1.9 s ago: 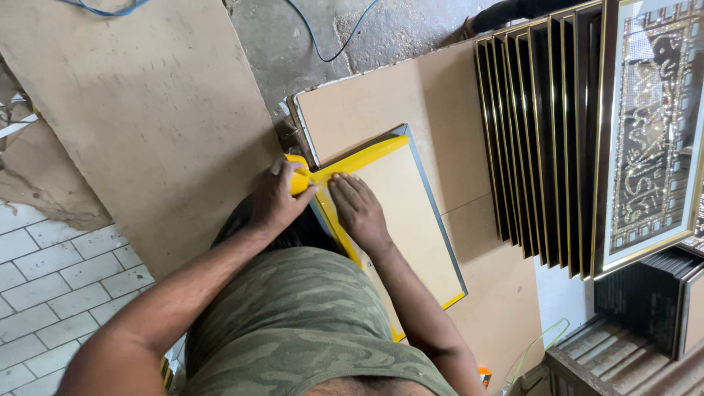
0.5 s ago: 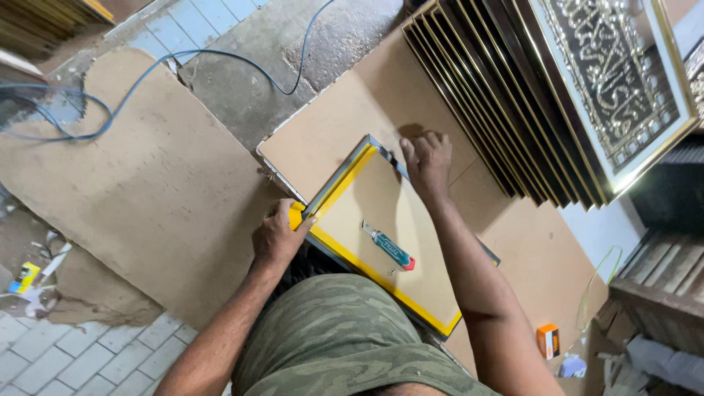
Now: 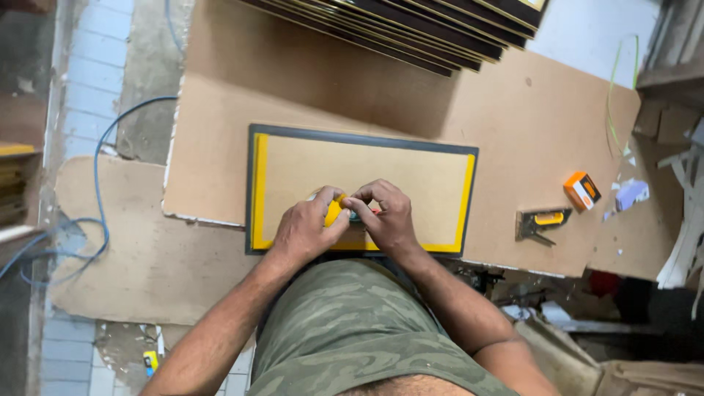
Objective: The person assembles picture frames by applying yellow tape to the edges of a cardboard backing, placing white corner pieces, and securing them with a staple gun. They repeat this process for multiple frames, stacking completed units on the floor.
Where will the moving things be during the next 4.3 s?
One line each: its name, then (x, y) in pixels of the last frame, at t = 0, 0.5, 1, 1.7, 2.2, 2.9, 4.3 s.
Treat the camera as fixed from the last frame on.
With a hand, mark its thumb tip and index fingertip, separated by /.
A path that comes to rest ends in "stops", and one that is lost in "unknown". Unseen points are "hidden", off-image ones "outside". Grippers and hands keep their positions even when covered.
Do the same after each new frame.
roll of yellow tape: (331, 209) (296, 148) (309, 138) (314, 136) (246, 116) (245, 127) (248, 125)
teal and red utility knife: (361, 213) (361, 213) (361, 213) (361, 213) (361, 213) (361, 213) (261, 166)
left hand: (349, 214)/(340, 195) (323, 157)/(314, 140) (327, 143)/(318, 134) (326, 140)/(319, 133) (270, 128)/(268, 120) (258, 139)/(259, 128) (259, 138)/(258, 127)
right hand: (348, 203)/(357, 201) (489, 167)/(488, 173) (484, 147)/(486, 154) (386, 166)/(436, 128) (412, 157)/(473, 131) (413, 155)/(471, 132) (250, 172)/(267, 168)

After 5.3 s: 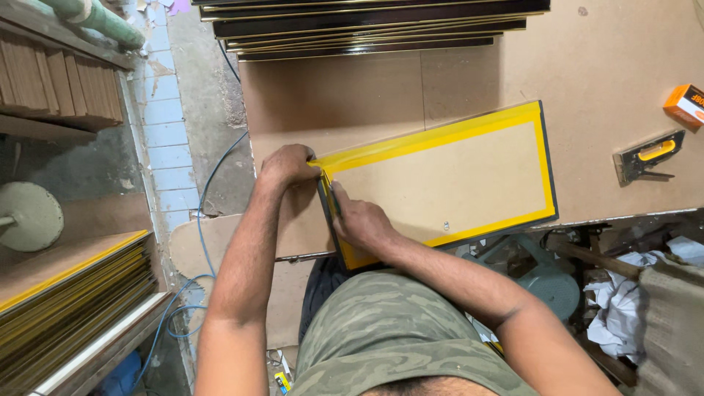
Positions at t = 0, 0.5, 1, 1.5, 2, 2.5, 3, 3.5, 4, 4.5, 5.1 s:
picture frame with yellow-taped backing: (439, 184) (439, 184) (439, 184) (439, 184) (446, 191) (446, 186) (449, 187) (443, 183) (482, 176) (437, 196) (528, 195)
roll of yellow tape: (307, 163) (306, 162) (279, 145) (288, 141) stops
teal and red utility knife: (332, 198) (327, 197) (378, 212) (381, 217) (381, 217) (381, 217) (381, 217) (390, 212) (595, 106) stops
left hand: (322, 173)/(315, 163) (323, 172)/(315, 162) (303, 140)/(301, 128) (349, 163)/(344, 152) (361, 153)/(355, 149) (357, 147)/(352, 142) (364, 142)/(358, 142) (430, 206)/(391, 182) (595, 176)/(555, 130) (487, 233)/(495, 208) (639, 161)/(662, 143)
right hand: (337, 214)/(336, 176) (332, 214)/(333, 176) (377, 228)/(386, 207) (361, 184)/(350, 156) (523, 120)/(527, 109) (371, 149)/(368, 143) (524, 108)/(534, 100) (560, 159)/(573, 144) outside outside outside

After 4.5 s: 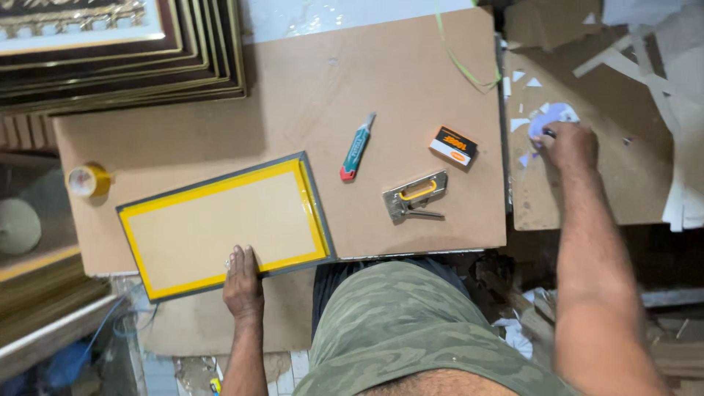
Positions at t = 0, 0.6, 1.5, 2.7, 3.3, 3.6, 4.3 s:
picture frame with yellow-taped backing: (224, 228) (145, 241) (153, 223) (228, 238) (222, 238) stops
white paper corner piece: hidden (408, 140) (265, 159) (312, 215) (316, 213) (314, 213) (307, 221)
metal staple gun with yellow grip: (416, 197) (416, 197) (416, 197) (416, 197) (409, 206) (355, 227) (361, 225)
left hand: (249, 265)/(247, 242) (242, 213)/(232, 200) (251, 170)/(243, 156) (296, 266)/(294, 216) (323, 226)/(315, 207) (321, 225)/(314, 206) (300, 230)/(275, 192)
right hand: (530, 130)/(538, 120) (434, 155)/(436, 149) (286, 157)/(294, 147) (323, 223)/(314, 213) (386, 228)/(391, 205) (330, 234)/(346, 228) (325, 230)/(344, 220)

